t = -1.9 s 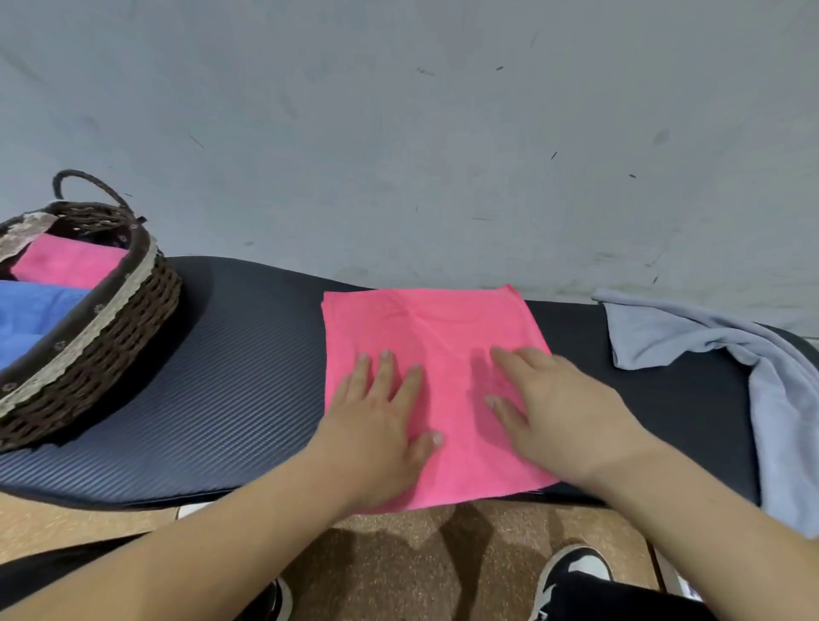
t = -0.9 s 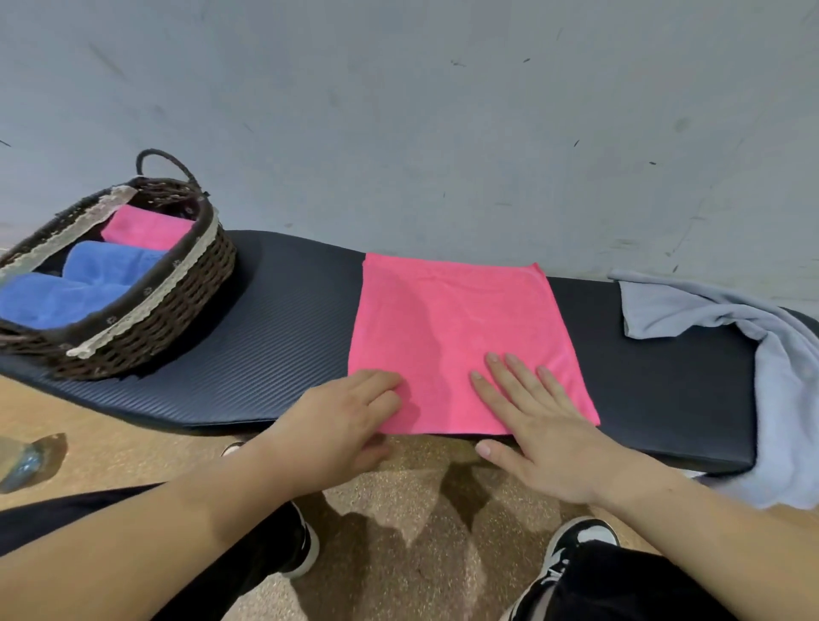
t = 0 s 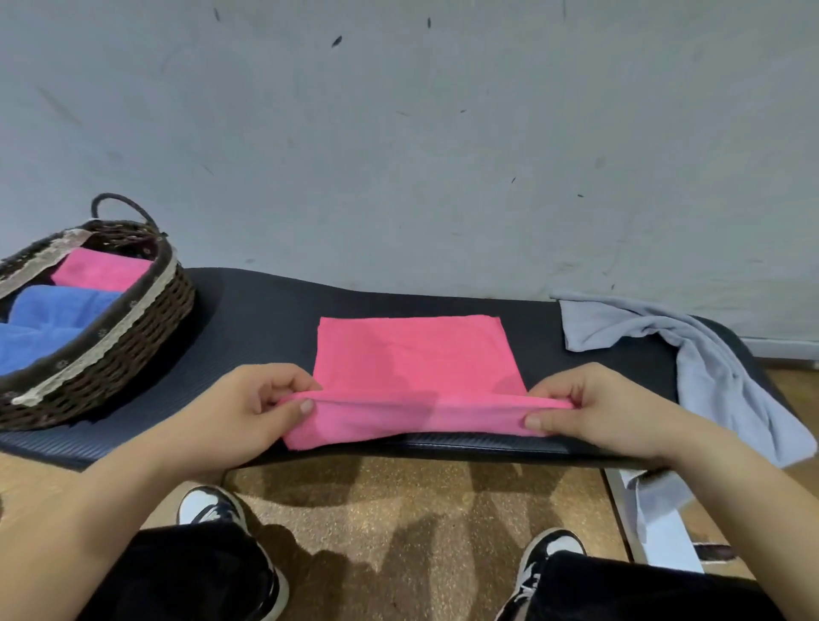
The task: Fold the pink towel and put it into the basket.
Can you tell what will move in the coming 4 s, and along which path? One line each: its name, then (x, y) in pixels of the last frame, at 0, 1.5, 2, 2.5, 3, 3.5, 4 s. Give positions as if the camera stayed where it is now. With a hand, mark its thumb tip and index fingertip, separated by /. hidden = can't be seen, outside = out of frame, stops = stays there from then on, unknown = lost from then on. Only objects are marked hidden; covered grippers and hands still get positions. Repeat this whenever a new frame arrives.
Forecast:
pink towel: (417, 382) (391, 374) (422, 380) (449, 386) (448, 383) (434, 384) (426, 373)
left hand: (312, 403)/(322, 403) (323, 323)/(311, 328) (394, 320)/(387, 320) (494, 355)/(484, 341) (449, 397)/(445, 344) (424, 366)/(404, 346) (402, 350)/(389, 332)
right hand: (525, 420)/(527, 425) (428, 391)/(438, 341) (453, 349)/(455, 340) (491, 339)/(493, 370) (471, 353)/(488, 360) (454, 400)/(455, 342) (454, 410)/(459, 337)

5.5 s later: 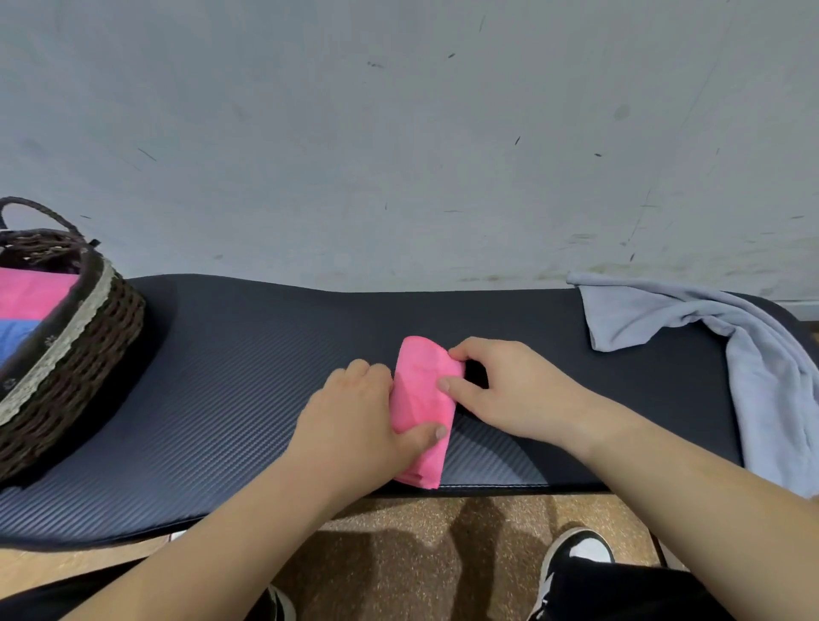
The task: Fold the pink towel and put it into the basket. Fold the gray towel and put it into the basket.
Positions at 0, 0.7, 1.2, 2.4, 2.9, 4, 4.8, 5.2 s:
pink towel: (422, 410) (325, 382) outside (21, 298) (4, 300) stops
gray towel: (750, 346) (750, 346) (750, 346) (750, 346) (750, 346) (756, 430) (447, 431) (436, 432)
left hand: (444, 422)/(391, 409) (291, 426)/(274, 373) outside (45, 310)/(61, 273) (215, 297)/(221, 254) (629, 423)/(629, 386) (403, 368)/(402, 385) (409, 387)/(388, 383)
right hand: (442, 380)/(450, 368) (373, 393)/(369, 359) (71, 312)/(165, 283) (33, 308)/(92, 282) (232, 278)/(240, 290) (698, 391)/(744, 399) (485, 371)/(494, 354) (500, 393)/(542, 400)

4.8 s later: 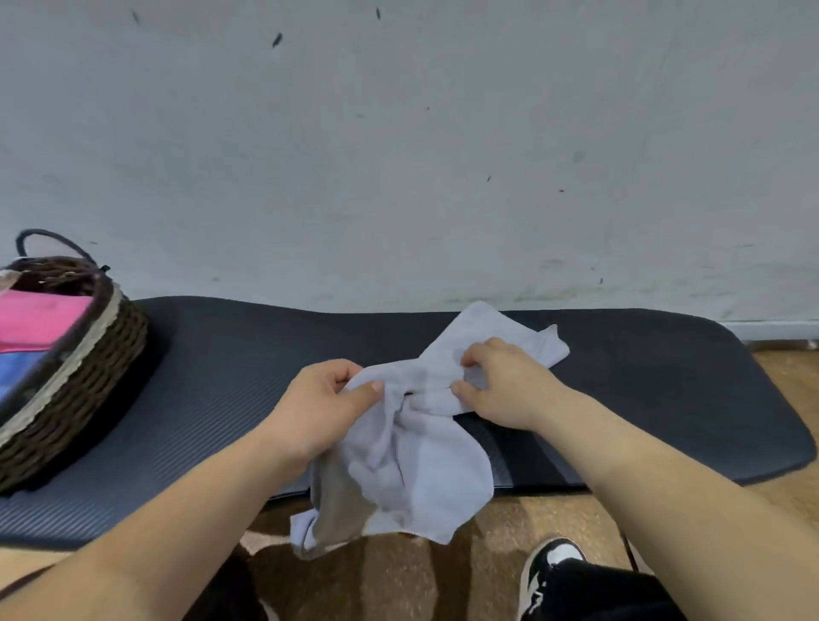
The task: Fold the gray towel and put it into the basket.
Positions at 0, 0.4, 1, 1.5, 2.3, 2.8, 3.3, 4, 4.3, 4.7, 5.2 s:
gray towel: (416, 435) (404, 436) (381, 450) (377, 451) (431, 481) (498, 568) (407, 423) (392, 411) (392, 411) (424, 415) (461, 428)
left hand: (380, 380)/(378, 395) (384, 396)/(366, 393) (390, 411)/(366, 393) (372, 393)/(358, 409) (315, 445)/(269, 443) (277, 383)/(242, 387) (264, 322)/(265, 324) (329, 401)/(308, 351) (293, 399)/(279, 349) (383, 366)/(371, 339) (561, 361)/(573, 354)
right hand: (454, 383)/(464, 368) (467, 403)/(506, 409) (403, 403)/(404, 401) (454, 388)/(450, 379) (558, 316)/(580, 333) (600, 325)/(618, 329) (482, 317)/(484, 322) (388, 415)/(419, 354) (365, 408)/(389, 347) (517, 362)/(530, 365) (589, 443)/(621, 441)

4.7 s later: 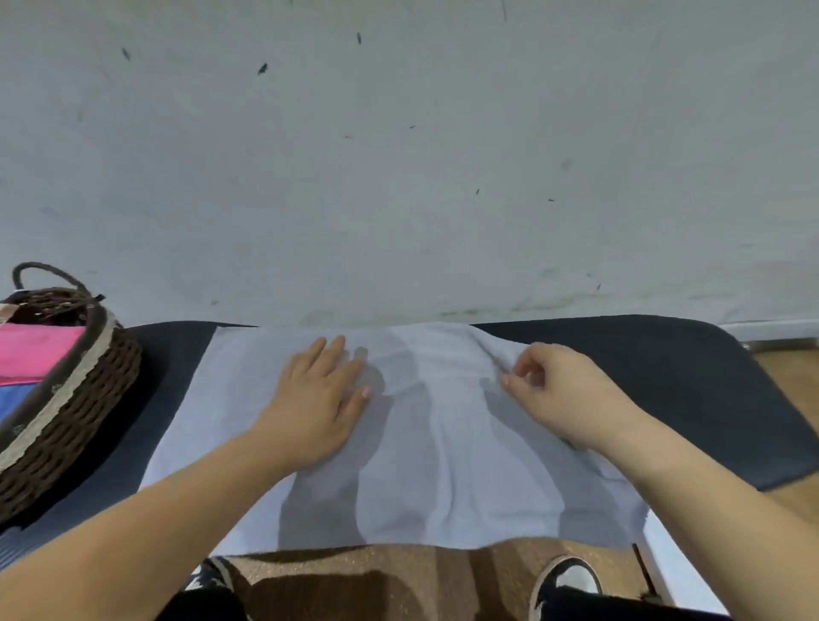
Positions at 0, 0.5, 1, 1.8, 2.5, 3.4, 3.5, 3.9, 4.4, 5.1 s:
gray towel: (409, 435) (449, 447) (494, 438) (529, 426) (538, 445) (388, 407) (384, 410) (380, 426) (390, 429) (398, 448)
left hand: (369, 387)/(359, 359) (552, 372)/(564, 365) (596, 331)/(588, 300) (632, 347)/(623, 349) (561, 289)/(555, 297) (307, 317)/(304, 325) (303, 327)/(300, 332) (287, 375)/(278, 388) (304, 429)/(285, 412) (268, 453)/(270, 443)
right hand: (503, 376)/(518, 378) (582, 457)/(614, 453) (674, 378)/(678, 397) (665, 415)/(690, 434) (623, 387)/(632, 396) (291, 399)/(296, 406) (281, 410)/(288, 418) (337, 390)/(342, 396) (400, 448)/(423, 381) (418, 375)/(422, 356)

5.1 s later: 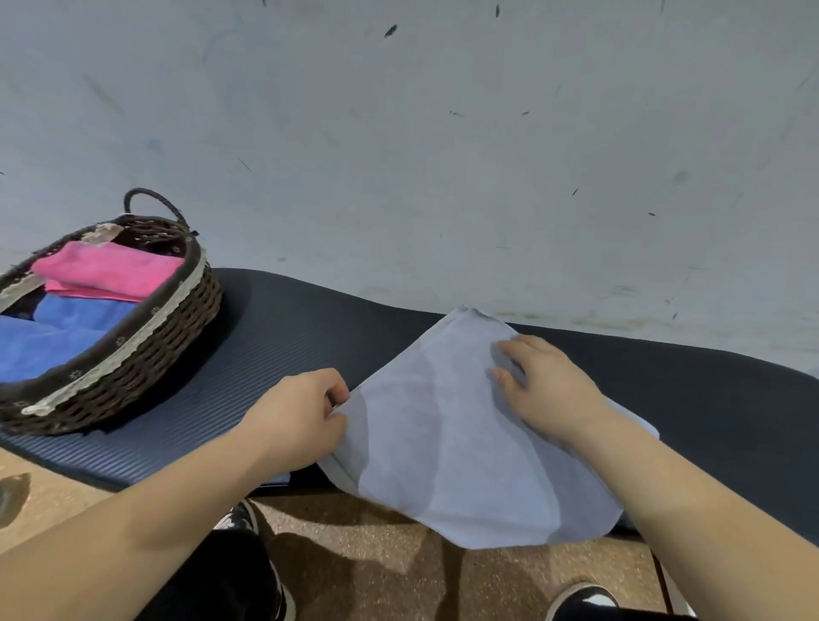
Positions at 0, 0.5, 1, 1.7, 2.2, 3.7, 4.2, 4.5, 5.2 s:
gray towel: (476, 438) (456, 431) (457, 431) (459, 433) (478, 430) (489, 458) (472, 423) (473, 425) (458, 420)
left hand: (340, 414)/(344, 405) (335, 414)/(320, 421) (312, 413)/(303, 416) (319, 397)/(326, 395) (432, 429)/(436, 388) (373, 426)/(375, 425) (379, 359)/(375, 363) (389, 372)/(387, 335) (384, 377)/(356, 382)
right hand: (498, 369)/(501, 351) (483, 300)/(483, 309) (459, 305)/(463, 316) (478, 393)/(479, 348) (497, 388)/(548, 350) (623, 471)/(612, 473) (565, 371)/(571, 380) (563, 371)/(571, 362) (496, 436)/(502, 371)

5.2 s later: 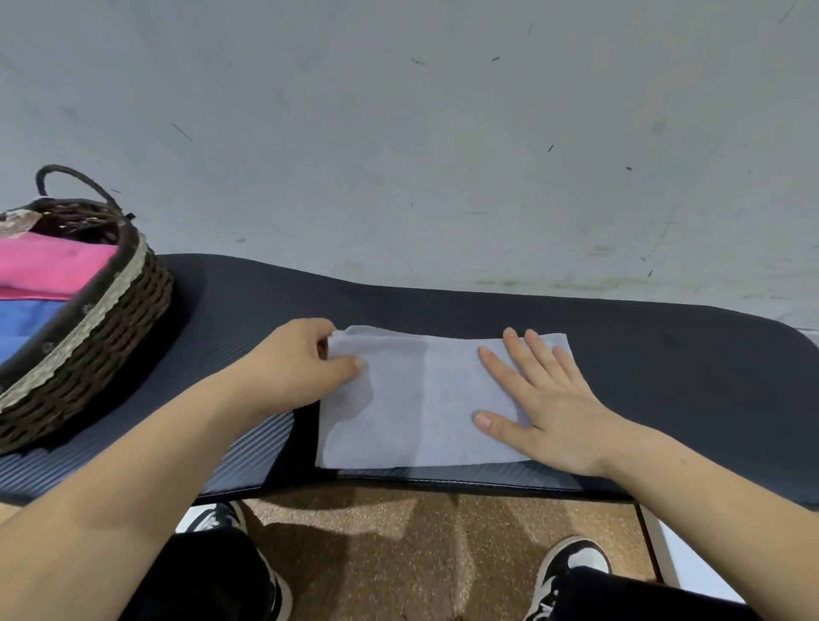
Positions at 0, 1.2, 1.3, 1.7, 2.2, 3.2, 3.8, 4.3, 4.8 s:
gray towel: (442, 399) (485, 393) (484, 388) (489, 389) (491, 389) (482, 382) (473, 379) (474, 384) (404, 391)
left hand: (359, 361)/(329, 370) (464, 374)/(477, 345) (466, 390)/(476, 347) (485, 420)/(489, 355) (467, 383)/(423, 389) (486, 399)/(491, 356) (497, 378)/(480, 343) (498, 390)/(448, 384) (396, 415)/(381, 368)
right hand: (482, 413)/(484, 344) (508, 360)/(531, 379) (513, 353)/(527, 365) (511, 365)/(517, 313) (526, 414)/(528, 329) (499, 404)/(490, 346) (512, 357)/(503, 329) (492, 353)/(493, 339) (449, 390)/(433, 347)

